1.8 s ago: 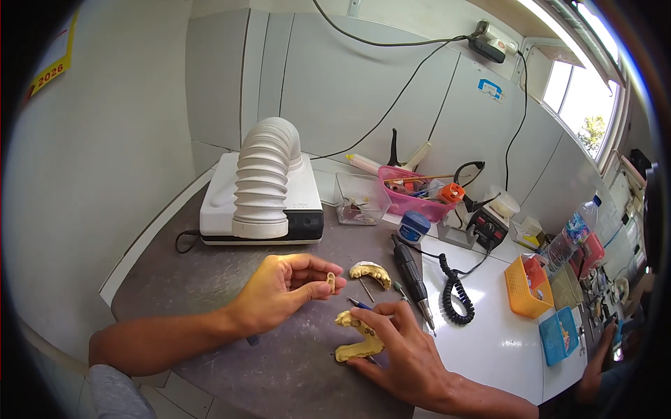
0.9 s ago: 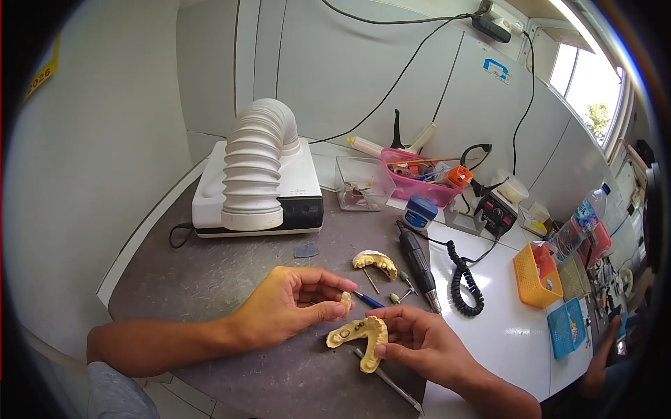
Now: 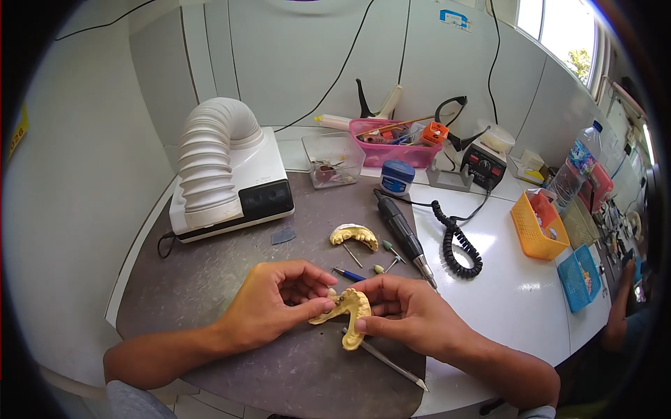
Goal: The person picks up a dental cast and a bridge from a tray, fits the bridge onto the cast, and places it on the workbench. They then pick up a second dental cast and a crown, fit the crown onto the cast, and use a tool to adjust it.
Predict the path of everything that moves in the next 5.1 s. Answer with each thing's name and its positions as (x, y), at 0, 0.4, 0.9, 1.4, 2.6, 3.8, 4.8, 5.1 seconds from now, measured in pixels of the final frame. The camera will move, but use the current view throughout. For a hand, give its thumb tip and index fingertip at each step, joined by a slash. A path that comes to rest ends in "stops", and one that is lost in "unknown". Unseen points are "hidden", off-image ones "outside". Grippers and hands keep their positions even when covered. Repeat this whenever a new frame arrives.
yellow horseshoe-shaped dental cast: (351, 311) (353, 311) (353, 311) (355, 308) (348, 315) (336, 279) (346, 314) (347, 314)
small tooth-colored dental bridge: (332, 295) (334, 299) (336, 301) (334, 308) (333, 315) (325, 298) (354, 319) (356, 320)
left hand: (332, 306)/(333, 287) (332, 311)/(333, 290) (334, 307)/(333, 287) (322, 285)/(332, 282) (327, 309)/(349, 293) (323, 297)/(336, 261) (342, 337)/(348, 285) (344, 341)/(350, 287)
right hand: (356, 323)/(349, 295) (356, 323)/(349, 297) (356, 324)/(349, 295) (366, 316)/(354, 290) (380, 298)/(362, 290) (398, 296)/(406, 285) (357, 325)/(355, 312) (352, 337)/(358, 323)

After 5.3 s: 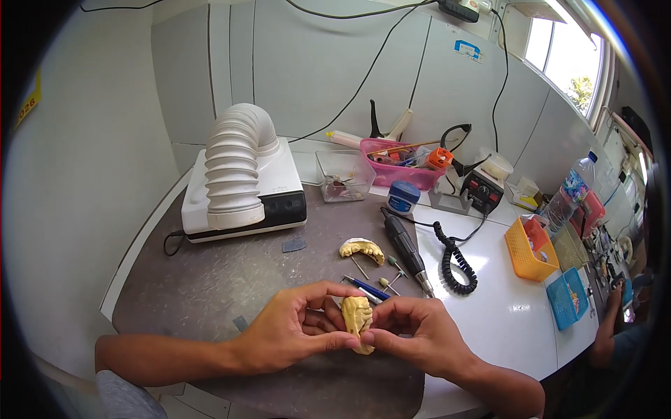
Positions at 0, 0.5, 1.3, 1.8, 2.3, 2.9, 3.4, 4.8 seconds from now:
right hand: (364, 341)/(366, 328) (372, 322)/(367, 314) (373, 324)/(370, 318) (369, 334)/(366, 324) (374, 328)/(370, 319) (366, 333)/(366, 329) (394, 298)/(394, 281) (378, 314)/(373, 293)

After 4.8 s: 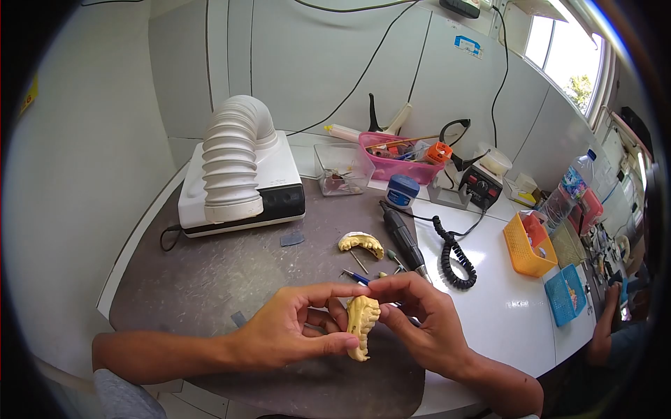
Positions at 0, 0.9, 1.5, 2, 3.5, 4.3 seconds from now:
yellow horseshoe-shaped dental cast: (362, 323) (350, 299) (355, 313) (355, 314) (360, 311) (352, 319)
small tooth-colored dental bridge: (368, 329) (327, 304) (331, 308) (334, 310) (335, 311) (331, 317)
left hand: (355, 345)/(365, 292) (331, 295)/(354, 289) (335, 290)/(355, 301) (336, 302)/(354, 301) (341, 301)/(356, 291) (337, 313)/(337, 309)
right hand: (379, 308)/(373, 287) (361, 351)/(366, 274) (354, 362)/(361, 283) (355, 362)/(360, 283) (357, 358)/(368, 280) (358, 339)/(363, 297)

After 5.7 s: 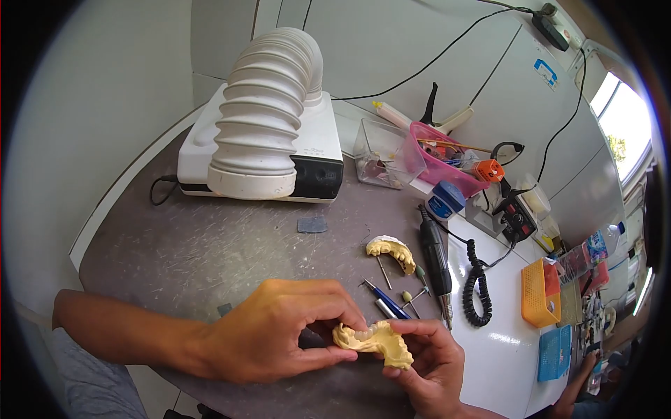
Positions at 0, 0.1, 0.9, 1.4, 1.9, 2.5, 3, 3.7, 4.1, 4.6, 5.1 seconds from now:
yellow horseshoe-shaped dental cast: (380, 341) (378, 342) (377, 343) (376, 342) (376, 343) (366, 375) (365, 353) (370, 344) stops
small tooth-colored dental bridge: (362, 333) (362, 333) (364, 331) (364, 331) (365, 329) (360, 345) (356, 359) (361, 339) stops
left hand: (348, 358)/(363, 331) (348, 357)/(362, 330) (349, 356)/(358, 324) (349, 357)/(356, 329) (345, 352)/(356, 325) (351, 369)/(379, 356) (359, 369)/(374, 334) (361, 358)/(370, 321) stops
right hand: (379, 372)/(395, 322) (380, 371)/(393, 324) (382, 369)/(393, 323) (378, 372)/(392, 322) (380, 372)/(392, 322) (381, 363)/(368, 338) (370, 374)/(383, 336) (365, 373)/(388, 322) (356, 374)/(382, 326) stops

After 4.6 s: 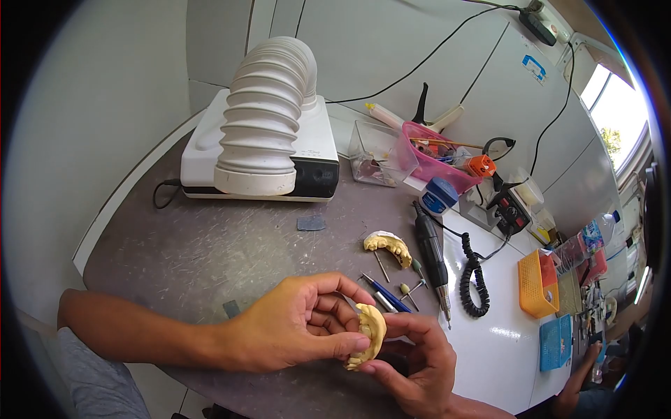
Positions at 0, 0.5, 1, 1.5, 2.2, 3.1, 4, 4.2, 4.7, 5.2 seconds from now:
yellow horseshoe-shaped dental cast: (370, 333) (370, 333) (371, 334) (375, 336) (380, 340) (375, 342) (370, 339) (372, 339) (374, 348) (379, 350)
small tooth-colored dental bridge: (363, 328) (362, 328) (363, 329) (367, 330) (366, 337) (370, 338) (361, 343) (362, 342) (367, 346) (373, 350)
left hand: (365, 348)/(371, 307) (365, 346)/(370, 309) (362, 346)/(368, 307) (365, 344)/(369, 312) (366, 355)/(374, 312) (369, 353)/(371, 319) (363, 350)/(369, 314) (363, 350)/(369, 313) (365, 355)/(367, 322) (364, 380)/(383, 348)
right hand: (359, 365)/(381, 316) (358, 365)/(380, 317) (363, 363)/(385, 312) (358, 368)/(387, 316) (358, 368)/(391, 310) (356, 371)/(387, 309) (356, 364)/(379, 308) (358, 364)/(382, 308) (346, 374)/(385, 320) (364, 364)/(399, 323)

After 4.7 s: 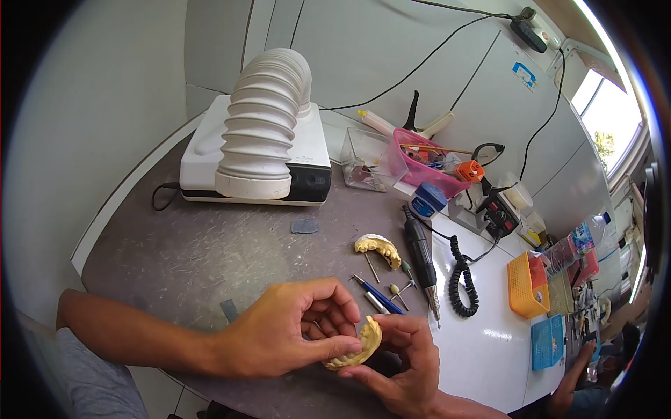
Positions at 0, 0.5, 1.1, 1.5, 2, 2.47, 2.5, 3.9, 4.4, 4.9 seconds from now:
yellow horseshoe-shaped dental cast: (365, 344) (370, 346) (370, 345) (370, 349) (355, 342) (357, 346) (358, 346) (351, 350) stops
small tooth-colored dental bridge: (359, 341) (364, 346) (362, 347) (360, 347) (358, 347) (367, 345) (369, 337) (379, 321) stops
silver metal craft knife: (377, 304) (377, 304) (377, 304) (377, 304) (377, 304) (377, 304) (377, 304) (388, 401) (384, 392) (392, 398)
left hand: (356, 350)/(358, 319) (356, 374)/(374, 344) (346, 360)/(375, 343) (342, 361)/(370, 352) (343, 361)/(364, 332) (335, 357)/(348, 343) (333, 356)/(349, 341) (334, 368)/(347, 357) stops
right hand: (339, 370)/(375, 318) (356, 360)/(389, 321) (381, 366)/(389, 334) (376, 371)/(380, 346) (372, 359)/(371, 342) (375, 346)/(378, 333) (379, 340)/(382, 328) (371, 394)/(382, 387) (371, 396)/(376, 388) (375, 388)/(389, 391)

